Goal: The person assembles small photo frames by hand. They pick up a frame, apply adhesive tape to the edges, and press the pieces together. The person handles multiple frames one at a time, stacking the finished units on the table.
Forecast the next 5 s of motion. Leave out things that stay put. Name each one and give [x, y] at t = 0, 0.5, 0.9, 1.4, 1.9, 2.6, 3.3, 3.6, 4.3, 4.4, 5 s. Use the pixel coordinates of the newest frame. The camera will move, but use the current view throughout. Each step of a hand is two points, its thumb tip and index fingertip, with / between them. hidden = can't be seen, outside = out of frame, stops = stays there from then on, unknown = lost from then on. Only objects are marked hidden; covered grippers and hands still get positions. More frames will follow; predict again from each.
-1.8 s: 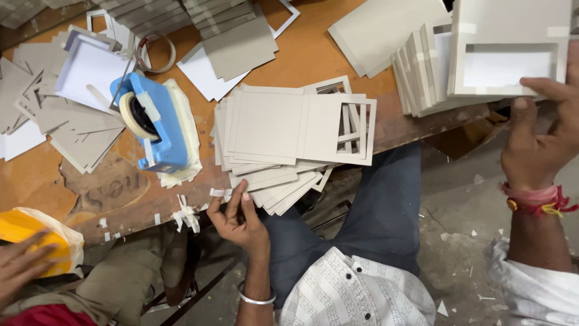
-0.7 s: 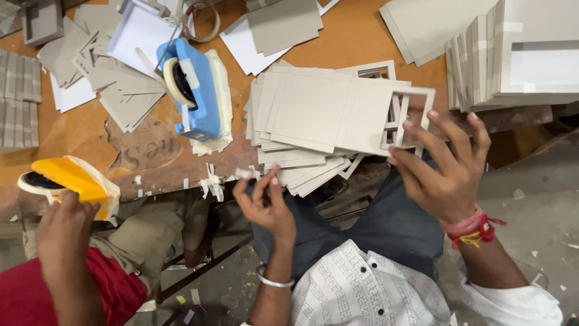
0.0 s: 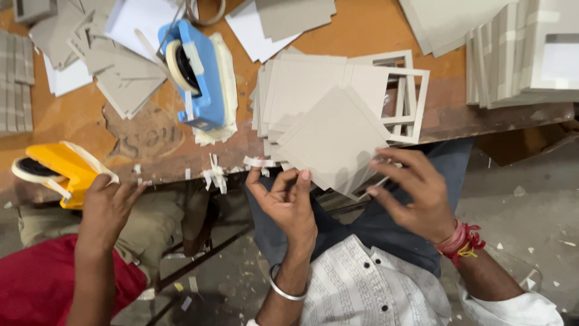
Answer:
grey cardboard frame blank with window: [333, 140] [378, 195] [424, 271] [377, 235] [388, 257] [360, 162] [332, 70] [345, 79] [360, 76] [358, 77] [352, 77]
short strip of masking tape: [259, 163] [300, 150] [379, 176] [332, 135] [357, 174] [237, 167] [248, 171] [284, 163] [296, 128] [292, 128] [347, 180]
left hand: [307, 173]/[266, 160] [328, 193]/[306, 153] [366, 236]/[381, 171] [354, 183]/[333, 133] [359, 244]/[359, 174] [312, 224]/[238, 164] [306, 156]/[268, 139] [316, 154]/[283, 136] [339, 145]/[300, 124] [337, 147]/[300, 124] [349, 174]/[340, 169]
right hand: [373, 189]/[378, 164] [424, 187]/[424, 181] [483, 264]/[457, 256] [418, 201]/[404, 202] [401, 208]/[388, 213] [326, 242]/[316, 216] [276, 119]/[275, 100] [300, 154]/[311, 116] [324, 152]/[353, 116] [324, 152]/[354, 117] [321, 149]/[347, 117]

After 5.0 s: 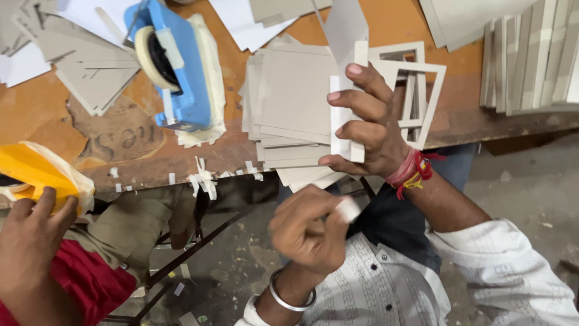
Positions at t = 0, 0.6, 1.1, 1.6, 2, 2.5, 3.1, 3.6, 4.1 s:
grey cardboard frame blank with window: [348, 72] [357, 63] [357, 64] [352, 62] [351, 61] [354, 62] [357, 60] [397, 86] [414, 71]
short strip of masking tape: [347, 210] [355, 156] [353, 151] [348, 151] [352, 148] [351, 152] [346, 154] hidden hidden
left hand: [350, 203]/[340, 196] [354, 164]/[358, 174] [355, 160]/[352, 178] [347, 155]/[328, 151] [351, 136]/[331, 166] [362, 159]/[338, 159] [349, 159]/[320, 162] [366, 221]/[360, 212] [367, 227]/[357, 219]
right hand: [314, 161]/[344, 127] [316, 158]/[343, 129] [318, 149]/[340, 128] [308, 154]/[336, 123] [305, 148]/[336, 104] [303, 141]/[337, 104] [304, 162]/[327, 118] [366, 183]/[439, 142] [376, 160]/[395, 158]

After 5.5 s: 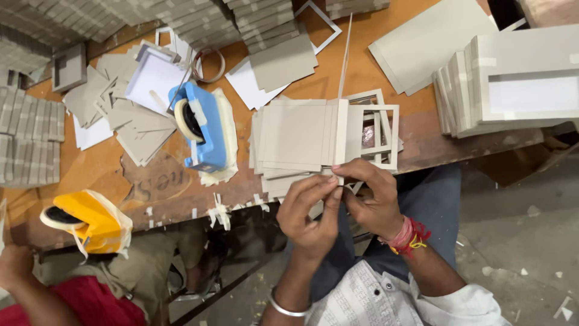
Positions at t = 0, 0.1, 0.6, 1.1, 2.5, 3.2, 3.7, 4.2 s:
grey cardboard frame blank with window: [342, 113] [344, 111] [339, 113] [337, 118] [337, 117] [336, 115] [323, 123] [328, 139]
short strip of masking tape: [194, 152] [194, 152] [187, 148] [161, 171] [280, 173] [270, 174] [250, 175] [259, 203]
left hand: [337, 186]/[331, 181] [316, 185]/[310, 182] [184, 145]/[188, 149] [174, 170]/[174, 170] [318, 181]/[286, 166] [307, 191]/[272, 168] [293, 180]/[271, 165] [310, 210]/[281, 189]
right hand: [342, 185]/[340, 167] [339, 181]/[344, 162] [334, 180]/[342, 160] [329, 184]/[336, 169] [328, 185]/[320, 164] [312, 186]/[309, 166] [317, 184]/[327, 145] [346, 166]/[355, 139]

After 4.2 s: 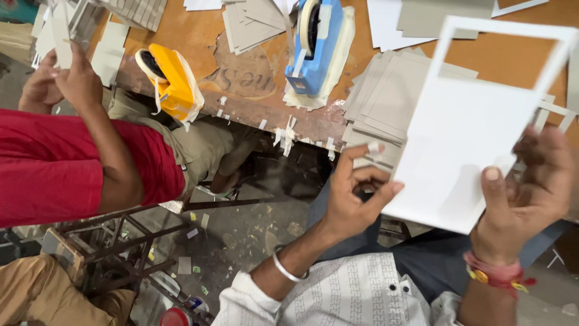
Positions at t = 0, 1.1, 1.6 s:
grey cardboard frame blank with window: [470, 127] [463, 110] [469, 108]
short strip of masking tape: [374, 149] [405, 88] [393, 106]
left hand: [397, 186]/[378, 149] [407, 116]/[403, 82] [408, 136]/[393, 98]
right hand: [467, 165]/[499, 143] [440, 150]/[453, 133] [437, 148]/[444, 128]

